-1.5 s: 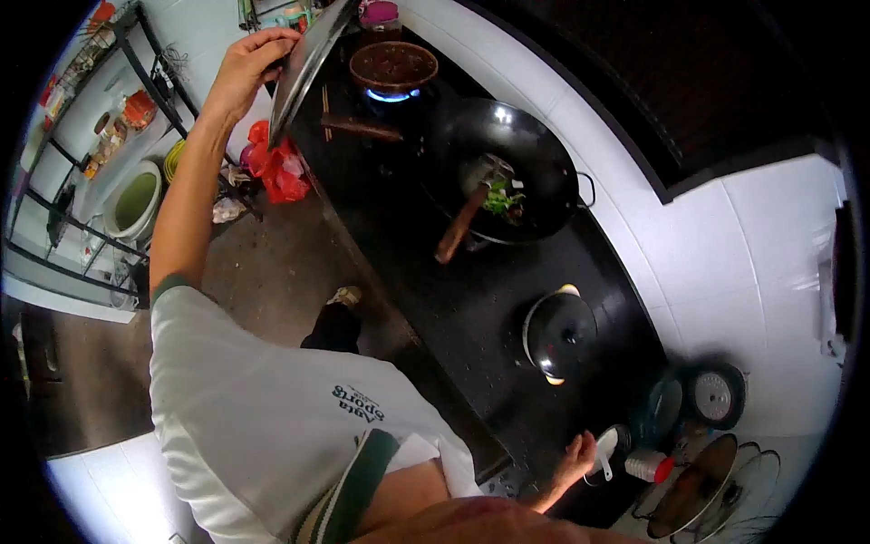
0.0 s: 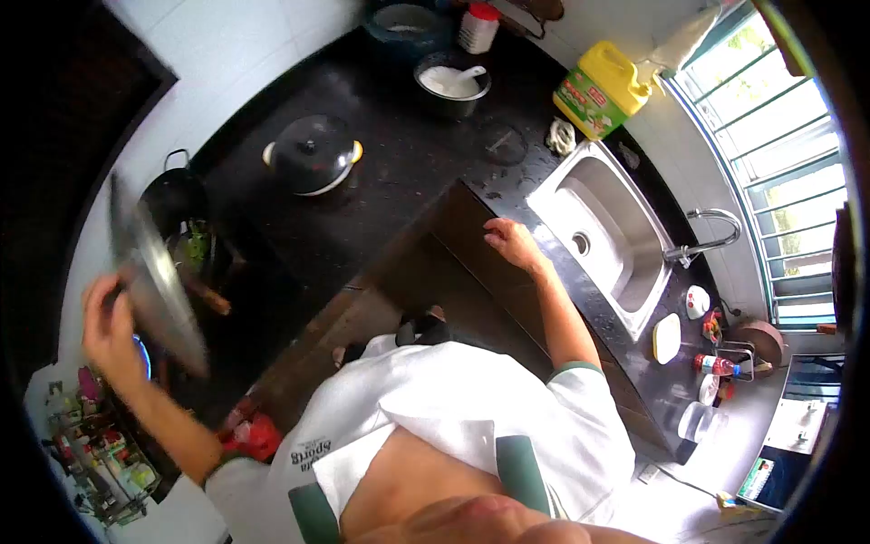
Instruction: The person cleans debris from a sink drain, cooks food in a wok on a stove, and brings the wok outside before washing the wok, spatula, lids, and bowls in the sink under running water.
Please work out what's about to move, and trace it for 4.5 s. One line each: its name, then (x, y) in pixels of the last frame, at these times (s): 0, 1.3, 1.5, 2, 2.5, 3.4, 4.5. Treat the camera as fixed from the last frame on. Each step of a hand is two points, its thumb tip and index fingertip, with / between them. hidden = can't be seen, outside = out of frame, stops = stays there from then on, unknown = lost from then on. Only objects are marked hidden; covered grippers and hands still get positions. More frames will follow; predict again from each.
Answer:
glass lid with steel rim: (160, 283) (506, 140) (523, 142) (513, 149) stops
metal spatula with wooden handle: (197, 286) (197, 286) (197, 286) (197, 286) (197, 286) (197, 286) (145, 221)
crumpled dishcloth: (560, 136) (517, 192) (535, 151) (573, 135) (561, 132) (561, 132) hidden
left hand: (122, 300)/(116, 280) (515, 110)/(517, 102) (534, 118)/(534, 111) (529, 139)/(530, 134) (489, 127)/(484, 123) (294, 330)/(289, 326) (174, 366)/(167, 365)
right hand: (490, 237)/(490, 226) (535, 196)/(527, 181) (546, 160)/(544, 146) (582, 137)/(579, 122) (572, 124)/(577, 107) (467, 188)/(457, 182) (104, 239)/(115, 228)

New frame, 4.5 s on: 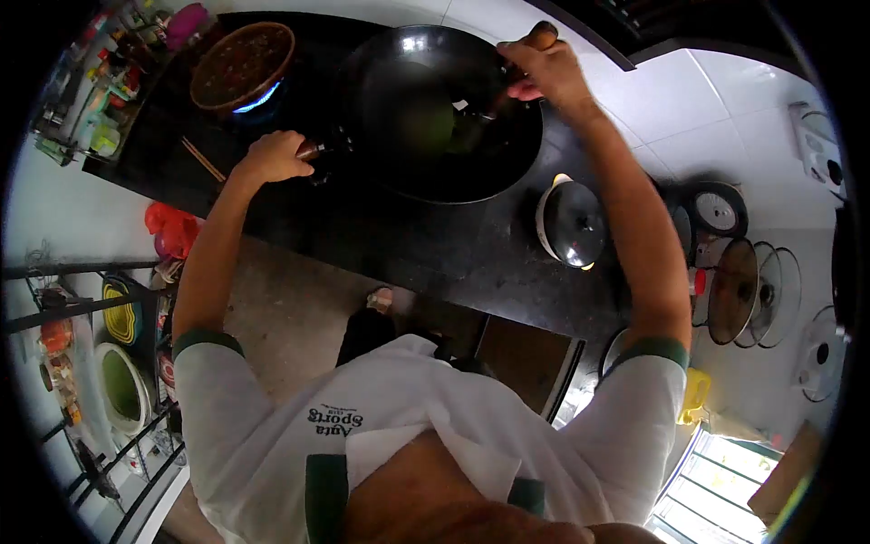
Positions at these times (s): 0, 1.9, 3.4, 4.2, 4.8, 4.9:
metal spatula with wooden handle: (506, 90) (539, 76) (443, 54) (457, 139) (485, 110) (485, 119)
left hand: (308, 172)/(295, 155) (316, 171)/(304, 161) (314, 171)/(303, 160) (316, 172)/(305, 159) (317, 161)/(308, 142) (319, 140)/(314, 117)
right hand: (504, 46)/(507, 54) (505, 41)/(521, 39) (497, 18)/(492, 24) (486, 183)/(462, 162) (501, 159)/(482, 140) (498, 176)/(480, 154)

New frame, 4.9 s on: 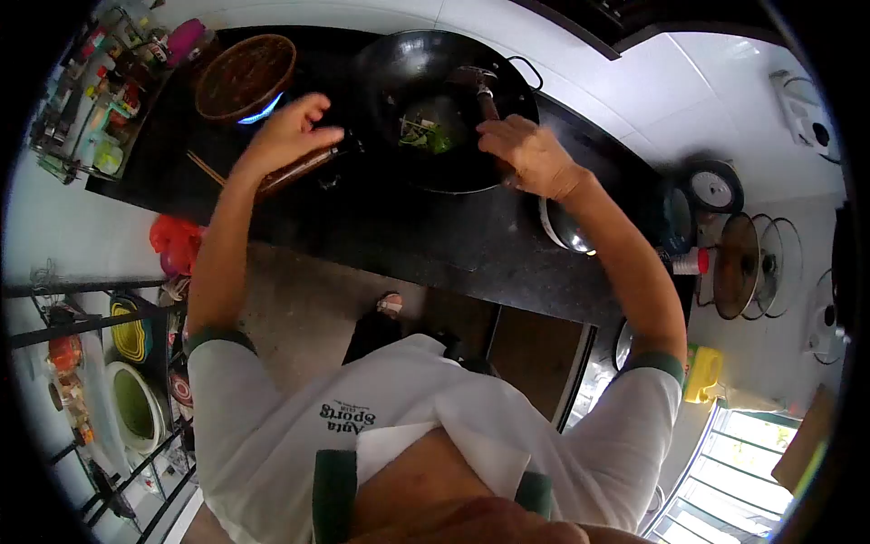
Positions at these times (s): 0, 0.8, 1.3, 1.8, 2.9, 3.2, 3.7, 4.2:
black wok: (443, 112) (443, 112) (444, 113) (501, 233) (447, 510) outside outside outside
metal spatula with wooden handle: (489, 112) (522, 103) (519, 111) (631, 287) outside outside outside outside
left hand: (336, 139)/(327, 119) (331, 148)/(318, 110) (339, 186)/(334, 176) (375, 317)/(367, 303) (469, 448)/(474, 445) (392, 533)/(399, 528) (356, 539)/(364, 533) outside
right hand: (505, 165)/(487, 145) (517, 75)/(524, 71) (520, 90)/(529, 87) (647, 265)/(649, 261) outside outside outside outside

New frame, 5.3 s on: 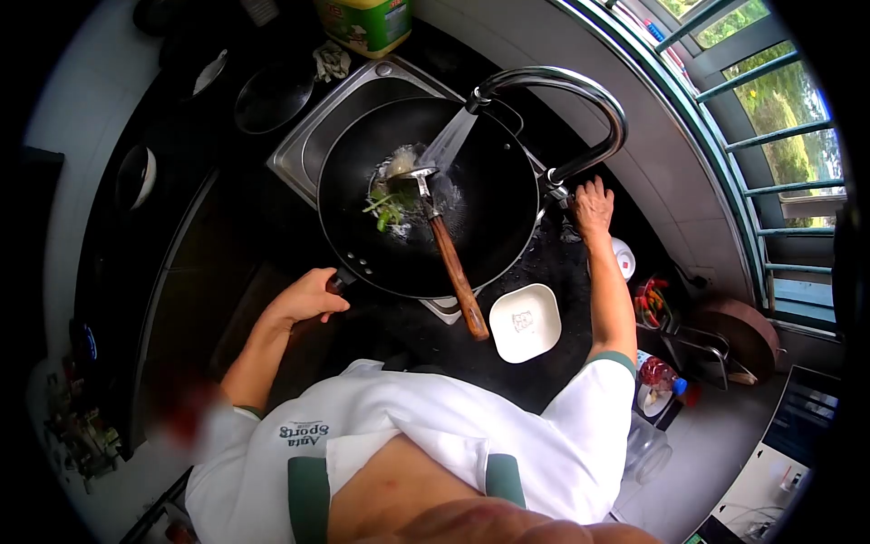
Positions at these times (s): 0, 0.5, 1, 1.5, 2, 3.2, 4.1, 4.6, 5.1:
black wok: (428, 197) (439, 191) (397, 173) (389, 235) (417, 434) outside outside outside outside
metal spatula with wooden handle: (443, 242) (458, 240) (420, 218) (392, 303) (385, 488) outside outside outside outside
left hand: (348, 306)/(341, 297) (357, 299)/(351, 291) (332, 288)/(327, 278) (290, 321)/(285, 310) (295, 413)/(304, 405) outside outside outside outside
right hand: (577, 199)/(582, 190) (595, 194)/(612, 187) (593, 162)/(591, 158) (391, 308)/(389, 301) (389, 488)/(391, 489) outside outside outside (655, 537)/(661, 531)

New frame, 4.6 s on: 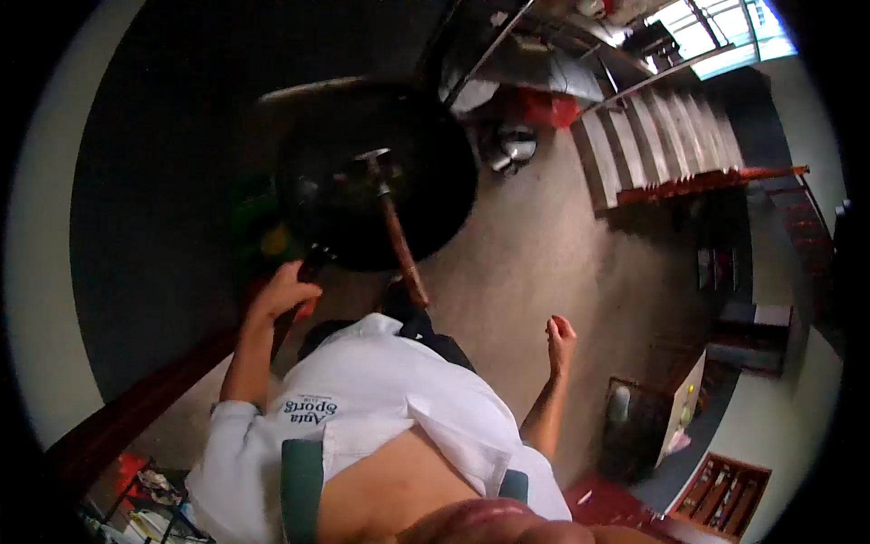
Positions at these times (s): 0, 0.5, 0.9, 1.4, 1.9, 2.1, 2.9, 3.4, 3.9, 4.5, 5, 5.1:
black wok: (378, 174) (339, 82) (355, 30) (381, 35) (404, 29) (425, 49) (467, 158) (451, 125) (405, 26) (364, 5) (334, 3) (330, 2)
metal spatula with wooden handle: (393, 224) (369, 105) (388, 32) (410, 31) (437, 26) (457, 45) (498, 147) (496, 118) outside outside outside outside
dark gray door: (340, 41) (340, 41) (340, 41) outside outside outside (239, 146) (190, 239) stops
left hand: (321, 292)/(320, 278) (344, 155)/(335, 154) (394, 85)/(383, 90) (439, 68)/(428, 74) (478, 71)/(466, 77) (496, 96)/(483, 100) (553, 189)/(546, 195) (529, 177)/(519, 180) (451, 69)/(445, 73) (373, 34)/(369, 35) (332, 24)/(327, 25) (328, 21)/(325, 22)
right hand: (554, 319)/(554, 316) (464, 34)/(462, 28) outside outside outside outside (400, 88)/(389, 89) (497, 111)/(496, 127) outside outside outside outside

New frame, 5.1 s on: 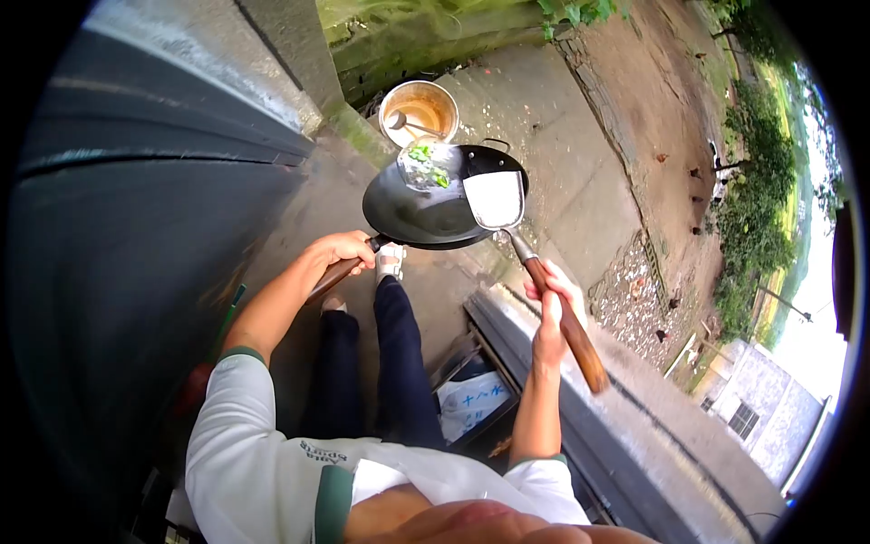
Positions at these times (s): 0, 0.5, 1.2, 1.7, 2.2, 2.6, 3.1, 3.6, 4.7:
black wok: (444, 197) (479, 147) (448, 225) (449, 193) (442, 227) (332, 472) outside outside (192, 522)
metal spatula with wooden handle: (536, 269) (593, 209) (485, 225) (483, 136) (485, 284) (401, 505) outside (250, 542) hidden
dark gray door: (136, 245) (136, 245) (136, 245) (136, 245) (136, 245) (136, 245) (136, 245) hidden outside
left hand: (374, 264)/(369, 258) (412, 214)/(408, 209) (348, 315)/(346, 306) (372, 267)/(371, 262) (333, 334)/(329, 326) (282, 513)/(274, 504) outside outside outside/(236, 536)
right hand: (550, 290)/(551, 280) (621, 248)/(616, 228) (473, 218)/(484, 227) (480, 130)/(483, 135) (490, 311)/(483, 300) (431, 521)/(407, 513) outside (106, 506)/(99, 496) outside

